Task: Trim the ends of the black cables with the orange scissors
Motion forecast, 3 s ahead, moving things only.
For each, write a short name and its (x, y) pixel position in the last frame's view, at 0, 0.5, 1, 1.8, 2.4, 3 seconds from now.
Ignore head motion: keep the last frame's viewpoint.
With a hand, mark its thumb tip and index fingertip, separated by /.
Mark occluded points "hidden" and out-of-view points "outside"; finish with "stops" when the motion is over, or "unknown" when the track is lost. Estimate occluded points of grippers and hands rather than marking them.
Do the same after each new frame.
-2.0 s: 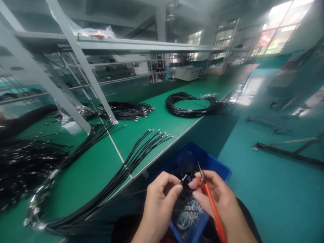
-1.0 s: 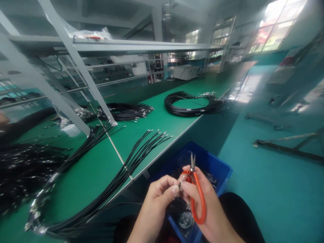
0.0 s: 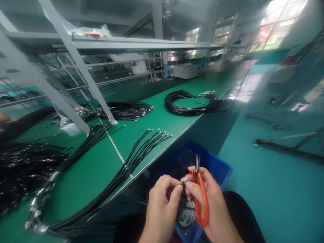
orange-handled scissors: (199, 187) (191, 192) (198, 208) (201, 198) (202, 189) (198, 204)
black cable: (182, 184) (180, 182) (171, 182) (173, 183) (176, 185) (173, 183)
left hand: (182, 185)/(185, 194) (179, 184)/(182, 192) (171, 182)/(173, 190) (173, 183)/(175, 194) (177, 190)/(174, 198) (173, 188)/(171, 193)
right hand: (185, 180)/(191, 170) (184, 186)/(190, 175) (195, 211)/(185, 207) (186, 199)/(188, 188) (185, 183)/(189, 174) (194, 213)/(189, 216)

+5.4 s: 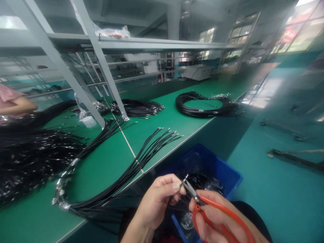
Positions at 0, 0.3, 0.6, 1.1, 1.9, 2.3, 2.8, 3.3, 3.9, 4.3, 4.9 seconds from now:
orange-handled scissors: (209, 207) (209, 208) (211, 213) (231, 195) (249, 200) (242, 185) (235, 170) (228, 172) (212, 177) (214, 175) (214, 173)
black cable: hidden hidden hidden hidden (135, 169) (138, 147) (204, 163) (205, 174) (199, 170) (197, 172) (188, 166)
left hand: (181, 185)/(183, 194) (181, 185)/(183, 194) (187, 188)/(189, 195) (142, 173)/(141, 170) (140, 176)/(143, 179) (146, 156)/(147, 151) (201, 171)/(206, 168) (206, 178)/(204, 184) (200, 170)/(196, 175) (200, 169)/(196, 172) (188, 171)/(192, 170)
right hand: (220, 218)/(197, 208) (198, 209)/(191, 208) (199, 220)/(198, 210) (226, 195)/(215, 183) (239, 198)/(226, 183) unknown

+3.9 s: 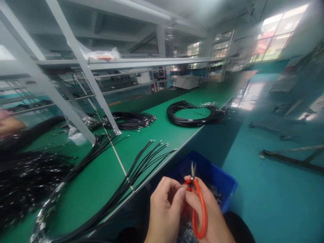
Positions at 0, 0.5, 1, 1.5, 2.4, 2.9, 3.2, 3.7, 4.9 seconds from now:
orange-handled scissors: (196, 194) (199, 192) (198, 190) (195, 186) (197, 188) (193, 198) (189, 197) (190, 212) (194, 209)
black cable: (184, 188) (183, 190) (175, 185) (181, 193) (180, 194) (179, 192) (178, 192) (169, 181) (177, 186)
left hand: (185, 189)/(183, 193) (184, 188)/(181, 191) (174, 190)/(178, 188) (183, 195)/(181, 203) (183, 197)/(180, 206) (180, 194)/(178, 202) (181, 195)/(179, 202) (171, 184)/(172, 184) (181, 188)/(180, 191)
right hand: (182, 187)/(186, 180) (187, 185)/(188, 179) (186, 183)/(188, 177) (182, 179)/(188, 171) (182, 181)/(190, 172) (185, 190)/(188, 178) (186, 193)/(184, 183) (175, 216)/(178, 211) (180, 206)/(183, 206)

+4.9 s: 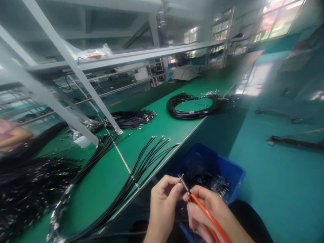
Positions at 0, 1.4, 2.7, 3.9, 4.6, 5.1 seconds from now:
orange-handled scissors: (199, 205) (210, 194) (218, 194) (229, 190) (215, 197) (215, 195)
black cable: hidden hidden (139, 173) (205, 192) (197, 191) (194, 187)
left hand: (184, 184)/(184, 186) (182, 186)/(182, 191) (151, 184)/(153, 181) (206, 194)/(206, 200) (202, 191)/(198, 194) (195, 186)/(193, 190)
right hand: (184, 203)/(187, 202) (193, 196)/(195, 181) (211, 197)/(203, 192) (210, 181)/(216, 170) (198, 189)/(203, 179) (200, 186)/(203, 178)

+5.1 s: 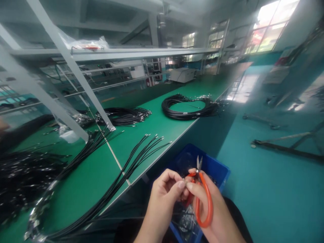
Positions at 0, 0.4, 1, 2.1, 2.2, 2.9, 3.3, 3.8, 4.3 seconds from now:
orange-handled scissors: (201, 188) (199, 185) (199, 185) (199, 187) (194, 187) (193, 197) (187, 199) (190, 199) (190, 199)
black cable: (183, 181) (180, 181) (180, 179) (176, 182) (177, 183) (168, 175) (172, 176) (172, 176) (174, 177)
left hand: (184, 180)/(182, 184) (175, 181)/(182, 183) (178, 177)/(178, 184) (181, 187)/(177, 192) (182, 187)/(178, 193) (171, 178)/(172, 182) (174, 180)/(175, 185) (175, 179)/(175, 182) (177, 180)/(178, 184)
right hand: (188, 180)/(191, 173) (188, 178)/(189, 171) (187, 177)/(189, 171) (185, 177)/(192, 167) (183, 178)/(189, 168) (182, 195)/(185, 183) (171, 197)/(173, 197) (175, 195)/(177, 197) (177, 196)/(177, 199)

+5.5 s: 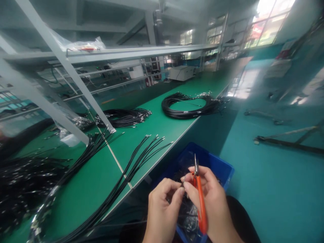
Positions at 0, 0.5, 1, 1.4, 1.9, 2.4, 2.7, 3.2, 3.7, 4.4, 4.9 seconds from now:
orange-handled scissors: (199, 190) (201, 202) (199, 203) (198, 207) (209, 196) (209, 188) (204, 189) (204, 196) (202, 204) (212, 190) (209, 188)
black cable: (182, 185) (172, 179) (175, 184) (174, 184) (180, 185) (183, 186) (183, 188) (174, 184) (175, 188) hidden hidden
left hand: (184, 188)/(186, 195) (173, 183)/(176, 186) (175, 187)/(178, 193) (175, 186)/(178, 191) (180, 189)/(180, 193) (180, 190)/(181, 197) (181, 190)/(183, 200) (176, 187)/(171, 193) (177, 190)/(172, 196) (154, 180)/(157, 182) (128, 178)/(127, 182)
right hand: (184, 180)/(191, 171) (185, 206)/(184, 191) (192, 209)/(183, 203) (188, 216)/(186, 208) (195, 200)/(193, 191) (192, 185)/(195, 175) (184, 182)/(192, 173) (187, 203)/(187, 187) (193, 217)/(185, 207) (200, 196)/(196, 185) (194, 195)/(194, 182)

